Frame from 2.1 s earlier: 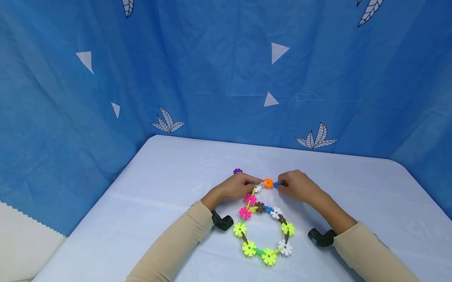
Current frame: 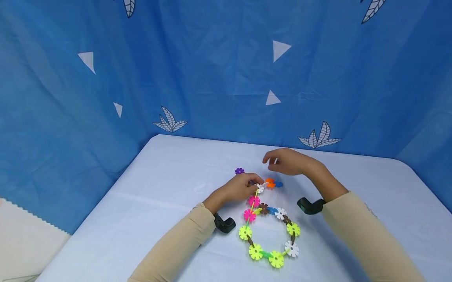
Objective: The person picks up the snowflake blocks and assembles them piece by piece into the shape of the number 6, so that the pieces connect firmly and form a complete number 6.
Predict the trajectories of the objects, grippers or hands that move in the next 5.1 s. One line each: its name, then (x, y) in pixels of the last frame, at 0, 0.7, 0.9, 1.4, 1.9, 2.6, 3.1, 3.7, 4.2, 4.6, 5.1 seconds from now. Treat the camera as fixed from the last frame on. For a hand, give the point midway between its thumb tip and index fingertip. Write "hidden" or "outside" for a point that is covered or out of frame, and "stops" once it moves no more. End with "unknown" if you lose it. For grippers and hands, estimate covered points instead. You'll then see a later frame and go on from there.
purple snowflake block: (239, 171) (243, 170) (250, 169) (277, 172) (290, 187) (289, 187) (285, 188) stops
blue snowflake block: hidden hidden hidden hidden hidden hidden hidden hidden (240, 175) (240, 175) (252, 174)
right hand: (266, 170) (242, 173) (249, 173) (277, 173) (291, 187) (290, 188) (286, 187) (283, 186) (275, 174) (242, 176) (253, 174)

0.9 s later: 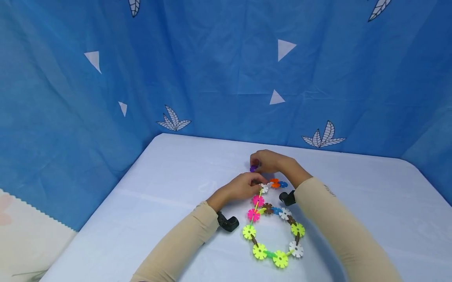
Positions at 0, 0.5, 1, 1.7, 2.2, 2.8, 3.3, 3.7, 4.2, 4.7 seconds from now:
purple snowflake block: (254, 168) (280, 172) (294, 186) (293, 187) (289, 187) stops
blue snowflake block: hidden hidden hidden hidden hidden hidden (244, 174) (244, 174) (255, 173) (299, 181)
right hand: (253, 172) (281, 172) (295, 187) (294, 188) (290, 187) (287, 185) (279, 173) (246, 176) (257, 174) (302, 183)

